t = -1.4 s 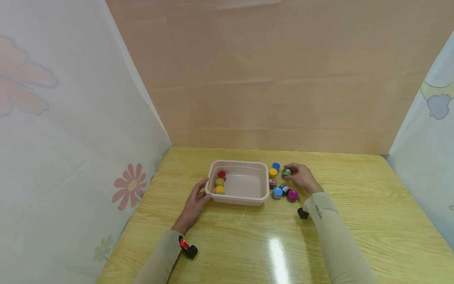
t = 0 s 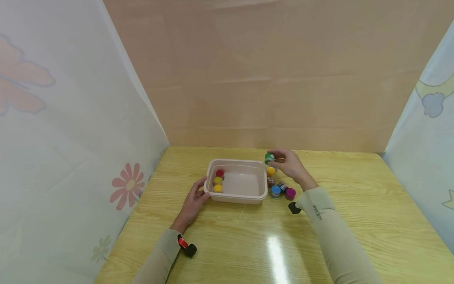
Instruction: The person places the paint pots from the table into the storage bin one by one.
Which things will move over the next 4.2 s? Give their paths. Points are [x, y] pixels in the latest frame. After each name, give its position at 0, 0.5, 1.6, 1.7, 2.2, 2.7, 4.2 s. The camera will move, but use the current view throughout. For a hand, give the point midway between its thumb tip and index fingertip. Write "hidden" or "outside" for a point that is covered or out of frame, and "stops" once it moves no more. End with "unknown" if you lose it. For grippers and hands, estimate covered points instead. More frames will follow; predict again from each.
green paint pot: [270, 159] [255, 161] [236, 167] [235, 167] [233, 170] [231, 170] [229, 175]
right hand: [272, 158] [257, 160] [239, 166] [238, 166] [236, 167] [232, 168] [232, 177]

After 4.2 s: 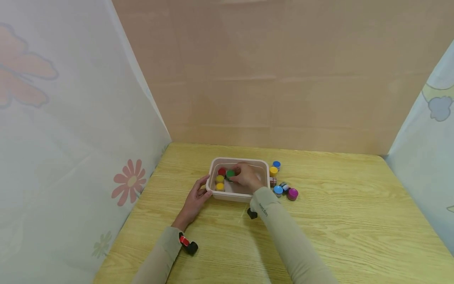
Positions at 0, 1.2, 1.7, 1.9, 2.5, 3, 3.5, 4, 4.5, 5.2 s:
purple paint pot: [292, 194] [292, 194] [292, 194] [292, 194] [292, 194] [292, 194] [295, 189] [296, 182] [296, 178] [298, 175]
right hand: [233, 176] [250, 169] [281, 171] [293, 177] [297, 191] [296, 195] [300, 187] [303, 178] [304, 176] [302, 174]

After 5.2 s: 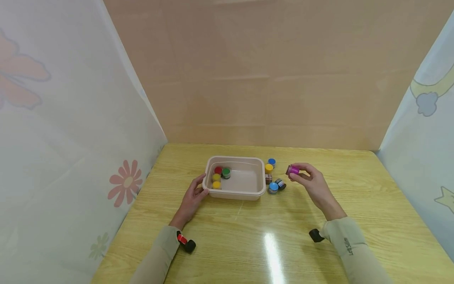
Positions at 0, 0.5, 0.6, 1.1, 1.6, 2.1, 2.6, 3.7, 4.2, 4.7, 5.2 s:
purple paint pot: [292, 171] [289, 171] [287, 171] [276, 170] [257, 168] [241, 169] [233, 171] [228, 178] stops
right hand: [297, 170] [291, 170] [289, 170] [280, 169] [261, 167] [243, 170] [233, 172] [230, 180] [230, 180] [232, 177] [261, 167]

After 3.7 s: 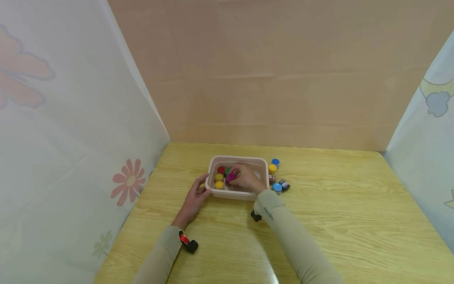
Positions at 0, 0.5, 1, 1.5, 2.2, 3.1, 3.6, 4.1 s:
black paint pot: [284, 185] [284, 185] [284, 185] [284, 185] [284, 185] [285, 184] [287, 184] [291, 174]
right hand: [232, 180] [232, 180] [234, 177] [264, 167] [290, 180] [288, 183] [291, 182] [297, 172]

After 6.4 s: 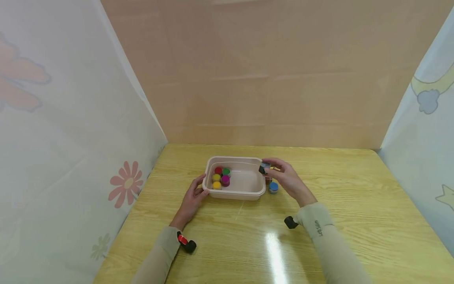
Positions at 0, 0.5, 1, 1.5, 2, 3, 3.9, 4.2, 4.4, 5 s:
black paint pot: [264, 168] [252, 170] [238, 171] [230, 178] [227, 184] stops
right hand: [268, 166] [255, 168] [241, 171] [232, 180] [229, 186] [229, 188] [254, 168] [271, 168] [277, 171] [277, 184]

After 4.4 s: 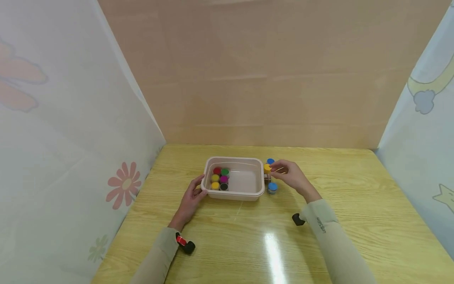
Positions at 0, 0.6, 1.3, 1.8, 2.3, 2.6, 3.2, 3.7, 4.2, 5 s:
light blue paint pot: [272, 188] [272, 188] [273, 188] [274, 185] [277, 177] [277, 173] [280, 166] [284, 162] [285, 160] [280, 162]
right hand: [275, 171] [276, 185] [275, 188] [276, 183] [280, 174] [282, 170] [285, 162] [287, 162] [289, 157] [283, 159]

